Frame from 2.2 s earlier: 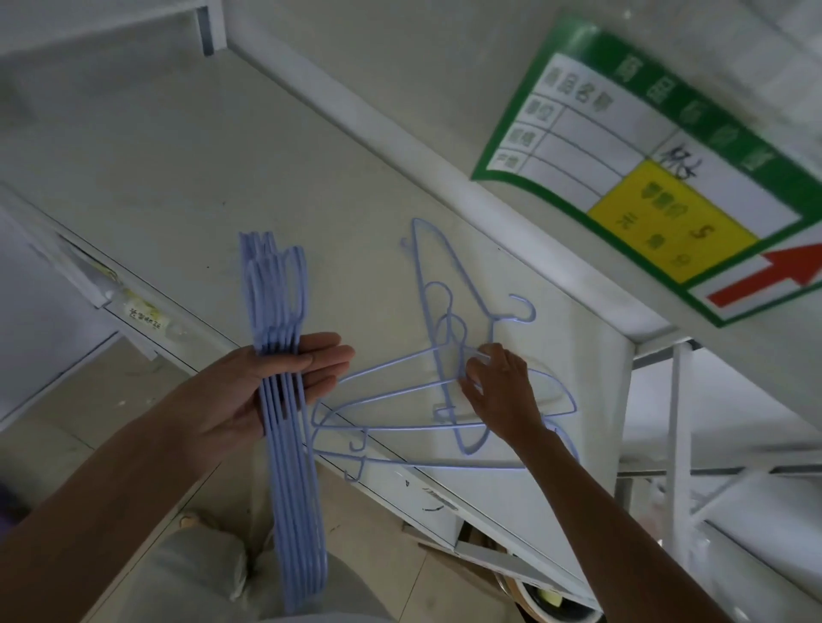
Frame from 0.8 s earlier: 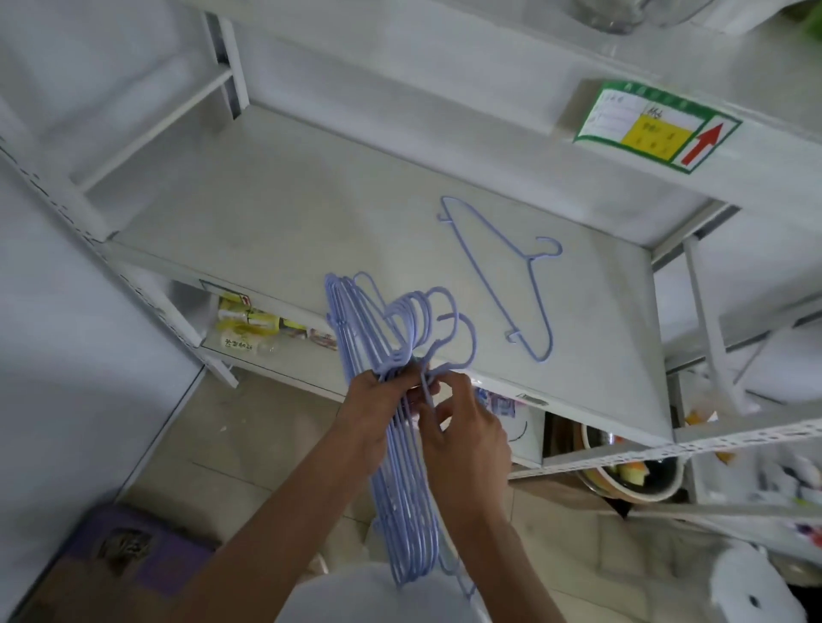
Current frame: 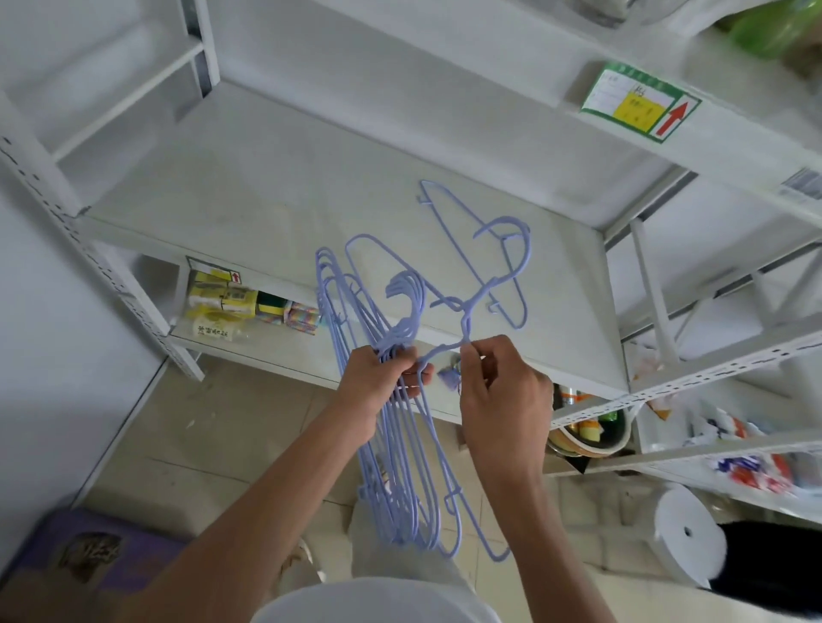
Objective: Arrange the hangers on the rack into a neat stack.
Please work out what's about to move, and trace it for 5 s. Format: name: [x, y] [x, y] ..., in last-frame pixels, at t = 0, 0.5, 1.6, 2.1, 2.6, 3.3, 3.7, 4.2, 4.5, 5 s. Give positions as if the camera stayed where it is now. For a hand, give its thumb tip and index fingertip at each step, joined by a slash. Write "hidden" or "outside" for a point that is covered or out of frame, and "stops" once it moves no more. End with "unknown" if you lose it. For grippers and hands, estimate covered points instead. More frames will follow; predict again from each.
bundle of lavender hangers: [388, 409] [389, 416] [409, 381] [392, 353] [416, 388] [455, 382] [443, 382] [449, 375] [460, 415] [528, 422]
lavender plastic hanger: [443, 379] [444, 370] [501, 399] [516, 404] [523, 416] [562, 413] [566, 394] [539, 386] [541, 370] [560, 331]
lavender plastic hanger: [411, 392] [416, 395] [425, 353] [409, 322] [439, 359] [473, 356] [503, 360] [469, 338] [488, 359] [548, 350]
left hand: [414, 351]/[421, 363] [416, 351]/[420, 360] [401, 306]/[419, 311] [371, 278]/[393, 277] [424, 313]/[440, 315] [447, 311]/[463, 311] [441, 314]/[464, 319] [449, 295]/[464, 290] [487, 332]/[502, 337] [584, 369]/[574, 375]
right hand: [475, 347]/[468, 363] [480, 329]/[473, 328] [523, 410]/[515, 427] [553, 438]/[549, 456] [541, 459]/[532, 473] [603, 456]/[595, 464] [649, 440]/[649, 438] [576, 441]/[583, 456] [552, 421]/[543, 430] [569, 385]/[574, 354]

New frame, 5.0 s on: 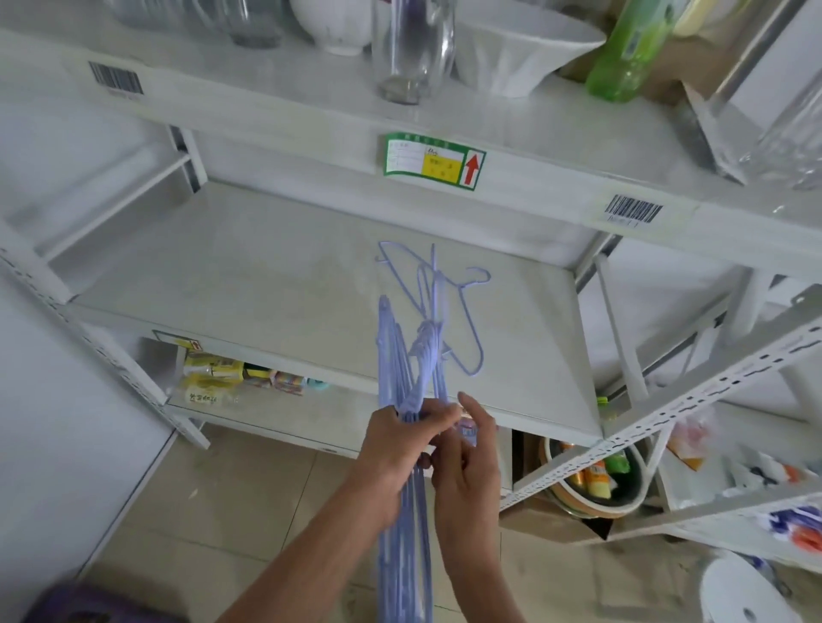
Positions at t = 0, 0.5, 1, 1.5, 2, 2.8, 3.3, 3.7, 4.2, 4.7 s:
bundle of lavender hangers: [403, 469] [369, 419] [393, 426] [390, 450] [386, 447] [359, 395] [375, 419] [369, 401] [355, 425] [322, 419]
lavender plastic hanger: [438, 372] [512, 352] [416, 413] [419, 427] [428, 403] [461, 375] [401, 421] hidden hidden hidden
lavender plastic hanger: [425, 392] [395, 396] [400, 403] [405, 428] [409, 402] [398, 380] hidden hidden hidden hidden
left hand: [460, 409]/[456, 417] [385, 367]/[399, 374] [409, 386]/[415, 365] [409, 375]/[429, 373] [407, 391]/[420, 393] [381, 342]/[402, 335] [395, 344]/[413, 338] [405, 333]/[404, 341] [384, 358]/[395, 361] [366, 345]/[382, 351]
right hand: [450, 427]/[453, 395] [536, 418]/[534, 398] [432, 437]/[413, 447] [421, 435]/[408, 459] [424, 431]/[410, 422] [466, 405]/[447, 417] [404, 453]/[380, 458] [380, 483]/[355, 486] [386, 464]/[355, 457] [463, 453]/[470, 446]

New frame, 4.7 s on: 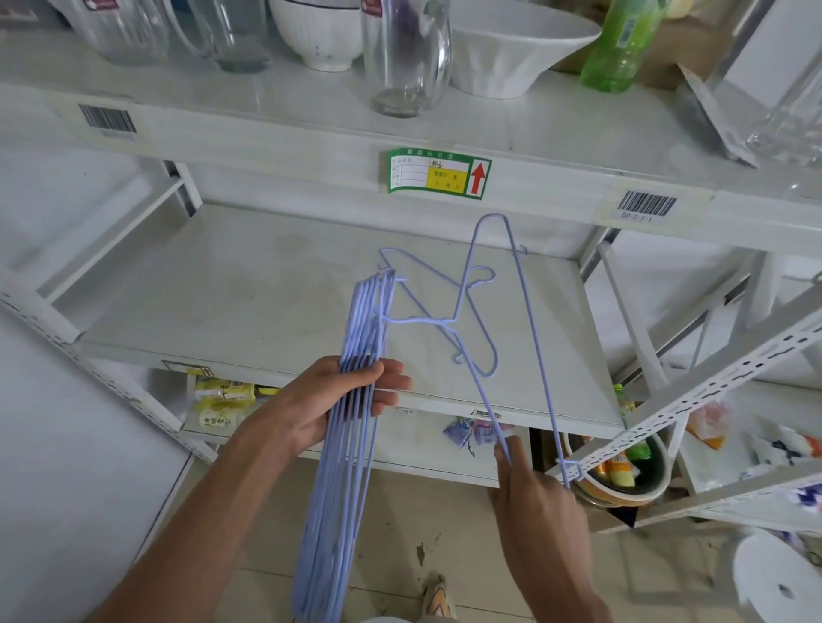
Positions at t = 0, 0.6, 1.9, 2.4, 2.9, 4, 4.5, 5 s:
bundle of lavender hangers: [347, 443] [323, 430] [353, 422] [339, 417] [357, 377] [347, 523] [342, 584] [437, 597]
lavender plastic hanger: [448, 303] [448, 303] [448, 303] [448, 303] [448, 303] [373, 516] hidden hidden
left hand: [384, 364]/[400, 368] [395, 355]/[408, 371] [368, 346]/[387, 347] [360, 367]/[376, 359] [367, 344]/[383, 335] [371, 460]/[389, 446] [377, 506]/[395, 499] [459, 526]/[475, 507]
right hand: [492, 465]/[498, 457] [547, 457]/[539, 473] [351, 513]/[338, 519] [343, 526]/[339, 535] [485, 307]/[501, 307] [375, 479]/[363, 461] outside outside

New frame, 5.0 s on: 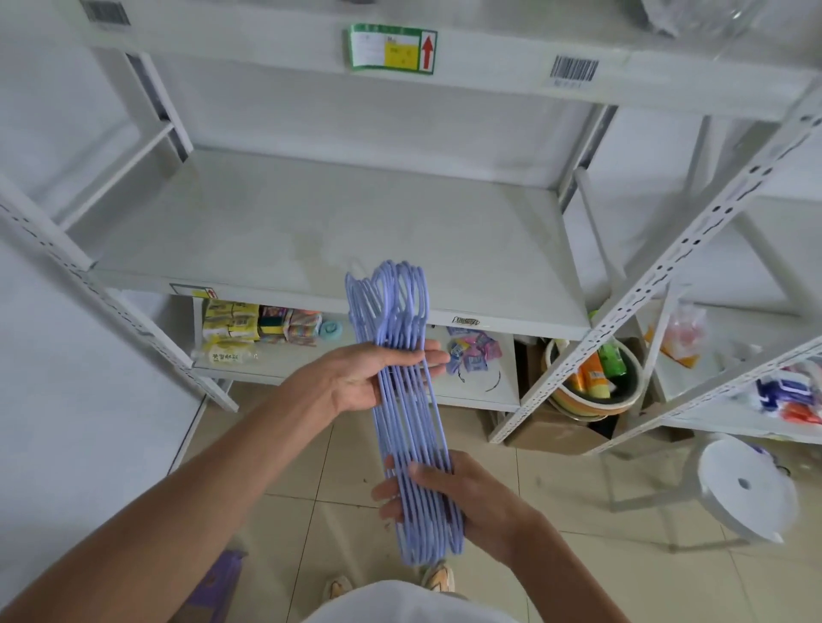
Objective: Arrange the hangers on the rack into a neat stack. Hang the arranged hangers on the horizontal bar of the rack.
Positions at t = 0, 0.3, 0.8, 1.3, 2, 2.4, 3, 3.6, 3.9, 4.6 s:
bundle of lavender hangers: [408, 411] [429, 382] [423, 255] [435, 227] [456, 232] [455, 238] [469, 255] [474, 221] stops
left hand: [426, 361]/[441, 351] [441, 334]/[452, 328] [424, 215]/[431, 224] [443, 212]/[449, 227] [425, 186]/[435, 193] [424, 203]/[412, 222] [458, 222]/[440, 231] [465, 203]/[454, 206] [452, 203]/[446, 203] [439, 198]/[420, 221]
right hand: [402, 466]/[386, 467] [419, 439]/[399, 458] [437, 287]/[427, 306] [489, 254]/[488, 271] [517, 257]/[519, 270] [516, 250]/[525, 263] [505, 225]/[506, 234] [500, 204]/[498, 199] [504, 208]/[501, 216] [523, 202]/[525, 227]

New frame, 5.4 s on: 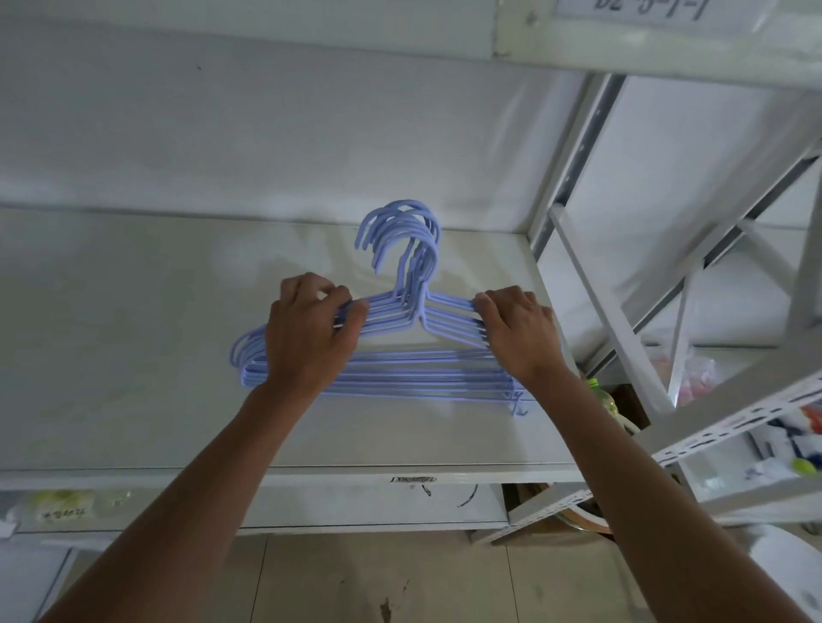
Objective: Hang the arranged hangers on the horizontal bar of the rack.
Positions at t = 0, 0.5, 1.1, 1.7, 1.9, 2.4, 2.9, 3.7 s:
bundle of lavender hangers: [401, 331] [404, 344] [403, 347] outside outside outside outside outside
left hand: [353, 299]/[343, 314] [351, 347]/[318, 353] [352, 350]/[316, 359] outside outside unknown
right hand: [490, 300]/[481, 311] [465, 349]/[487, 344] [496, 340]/[519, 366] [338, 541]/[430, 473] outside outside outside outside/[23, 307]

